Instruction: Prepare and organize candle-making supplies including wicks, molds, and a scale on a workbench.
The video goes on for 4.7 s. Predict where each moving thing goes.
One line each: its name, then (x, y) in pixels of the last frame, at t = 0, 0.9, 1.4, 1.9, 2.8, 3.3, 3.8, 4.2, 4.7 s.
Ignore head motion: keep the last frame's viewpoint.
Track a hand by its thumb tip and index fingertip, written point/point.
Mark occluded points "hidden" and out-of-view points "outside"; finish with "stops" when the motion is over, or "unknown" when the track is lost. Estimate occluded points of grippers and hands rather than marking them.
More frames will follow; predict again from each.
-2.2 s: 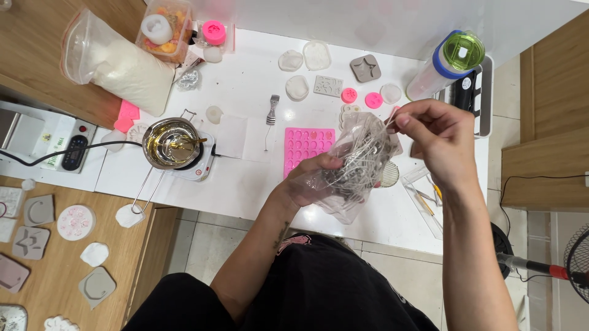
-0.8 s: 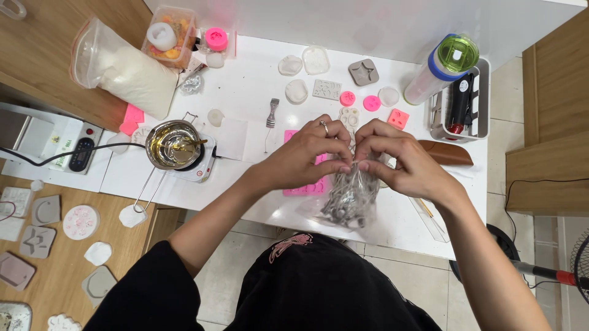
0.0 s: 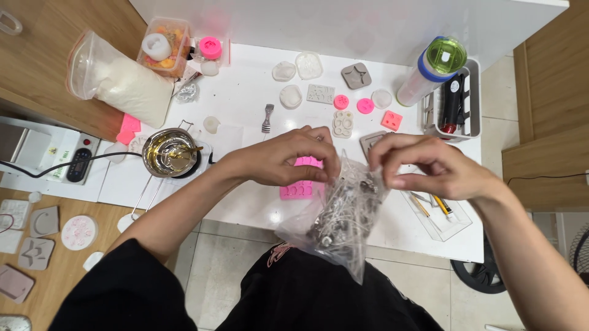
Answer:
clear bag of short wicks: (342, 216) (352, 171) (335, 162) (331, 160) (317, 156) (317, 153) (309, 169) (256, 185) (266, 181)
single candle wick with metal tab: hidden hidden hidden hidden (452, 86) (370, 115) (380, 146) (386, 163) (390, 177)
left hand: (329, 182)/(325, 181) (325, 138)/(337, 100) (327, 143)/(352, 149) (327, 141)/(352, 150) (307, 137)/(338, 128) (303, 134)/(344, 127) (296, 150)/(322, 150) (246, 178)/(244, 174) (268, 187)/(256, 174)
right hand: (395, 188)/(395, 191) (375, 169)/(379, 171) (363, 146)/(365, 144) (361, 150)/(365, 148) (451, 89)/(456, 85) (370, 124)/(375, 107) (324, 164)/(322, 160) (354, 185)/(348, 181) (401, 195)/(396, 183)

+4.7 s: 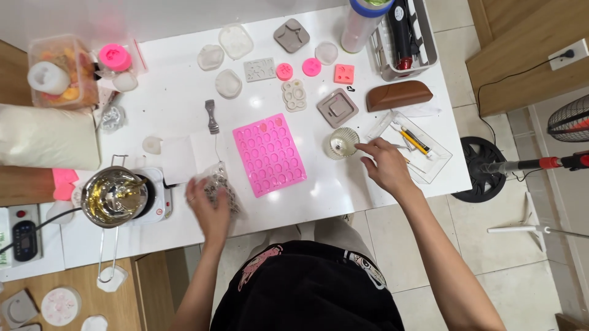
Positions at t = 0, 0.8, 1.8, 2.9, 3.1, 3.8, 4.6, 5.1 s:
single candle wick with metal tab: (350, 144) (372, 129) (367, 128) (349, 137) stops
left hand: (227, 190)/(209, 180) (360, 143)/(356, 132) (362, 140)/(359, 130) (314, 159)/(315, 150) stops
right hand: (364, 160)/(357, 149) (383, 121)/(384, 120) (378, 122)/(379, 119) (350, 137)/(351, 137) stops

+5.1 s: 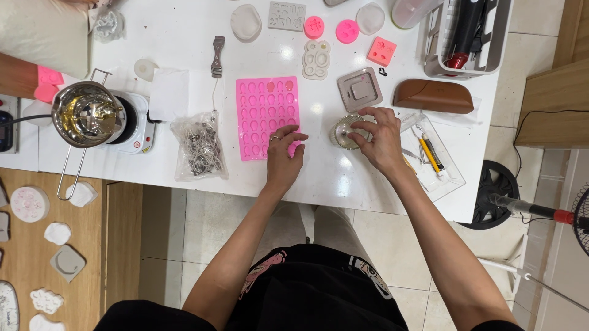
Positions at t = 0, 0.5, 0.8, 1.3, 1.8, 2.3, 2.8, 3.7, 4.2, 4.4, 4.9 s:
left hand: (302, 148)/(307, 140) (300, 147)/(305, 139) (267, 132)/(271, 124) (137, 219)/(140, 211) outside outside outside outside outside outside outside
right hand: (349, 136)/(350, 129) (351, 134)/(354, 131) (365, 123)/(368, 118) (296, 104)/(299, 106) (98, 146)/(105, 146) outside outside outside outside outside outside

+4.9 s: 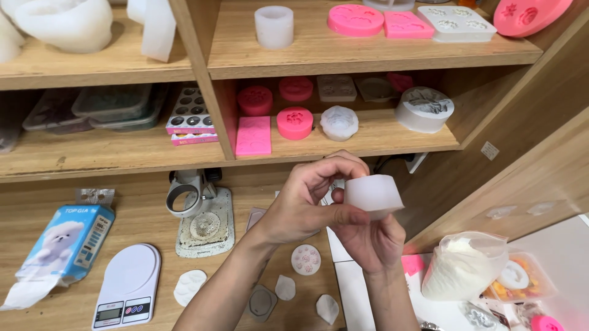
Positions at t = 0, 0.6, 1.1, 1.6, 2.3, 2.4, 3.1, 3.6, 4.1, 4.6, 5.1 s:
oblong white silicone mold: (373, 196) (314, 227) (293, 207) (334, 141) (354, 129) (353, 128) (347, 126) (347, 126) (347, 126) hidden hidden
small white cylindrical mold: (274, 27) (274, 27) (274, 27) (274, 27) (274, 27) (274, 27) (274, 27) (205, 39) (172, 44) (173, 53) (49, 62)
left hand: (362, 223)/(364, 187) (278, 203)/(302, 197) (261, 190)/(301, 210) (282, 157)/(285, 137) (294, 168)/(299, 167) (294, 172)/(298, 171) (137, 211)/(139, 217) (41, 222)/(50, 231) (53, 219)/(62, 227) (18, 219)/(32, 223) outside
right hand: (383, 209)/(355, 181) (366, 227)/(312, 201) (300, 256)/(299, 213) (336, 169)/(340, 157) (358, 144)/(363, 131) (357, 147)/(364, 126) (322, 113)/(327, 104) (175, 60)/(183, 24) (161, 67)/(146, 15) (175, 64)/(180, 37) (57, 93)/(23, 65)

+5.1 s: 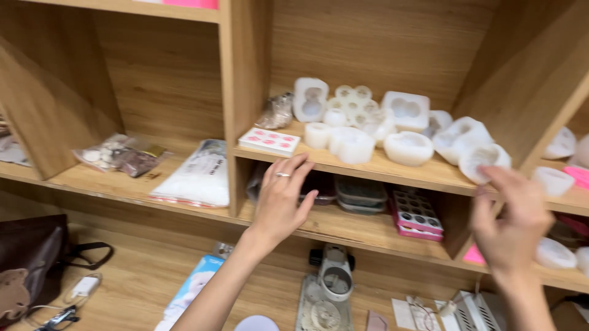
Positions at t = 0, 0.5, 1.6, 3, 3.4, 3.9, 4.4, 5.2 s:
clear bag of long wicks: (275, 111) (275, 111) (288, 106) outside outside outside outside hidden
left hand: (315, 194)/(315, 168) (302, 198)/(307, 166) (208, 210)/(214, 202) outside outside outside outside unknown
right hand: (487, 192)/(484, 170) (387, 212)/(399, 177) (296, 113)/(301, 115) outside unknown

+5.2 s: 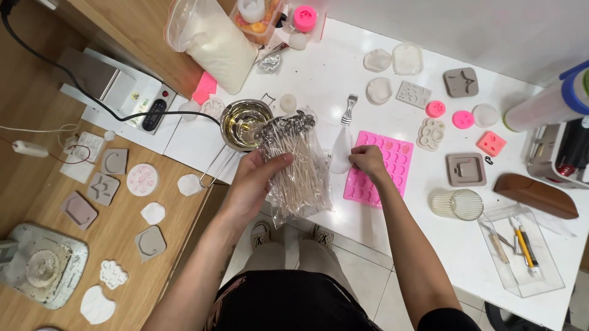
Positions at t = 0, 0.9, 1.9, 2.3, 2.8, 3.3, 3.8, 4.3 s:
clear bag of short wicks: (299, 204) (299, 204) (299, 204) (299, 204) (313, 188) (326, 174) (318, 187) (314, 185)
clear bag of long wicks: (294, 165) (318, 164) (309, 174) (283, 170) (328, 187) (368, 172) stops
single candle wick with metal tab: (350, 147) (360, 157) (348, 178) (383, 193) (400, 233) hidden hidden hidden
left hand: (297, 152)/(289, 155) (322, 156)/(315, 151) (313, 172)/(309, 159) (286, 161)/(284, 146) (337, 180)/(322, 170) (319, 171)/(324, 164) (310, 171)/(312, 170) (310, 170)/(311, 170)
right hand: (352, 159)/(351, 154) (375, 156)/(368, 139) (357, 153)/(359, 154) (393, 160)/(393, 160) (393, 212)/(392, 205) (392, 186)/(389, 184) (321, 175)/(313, 173) (312, 165)/(311, 166)

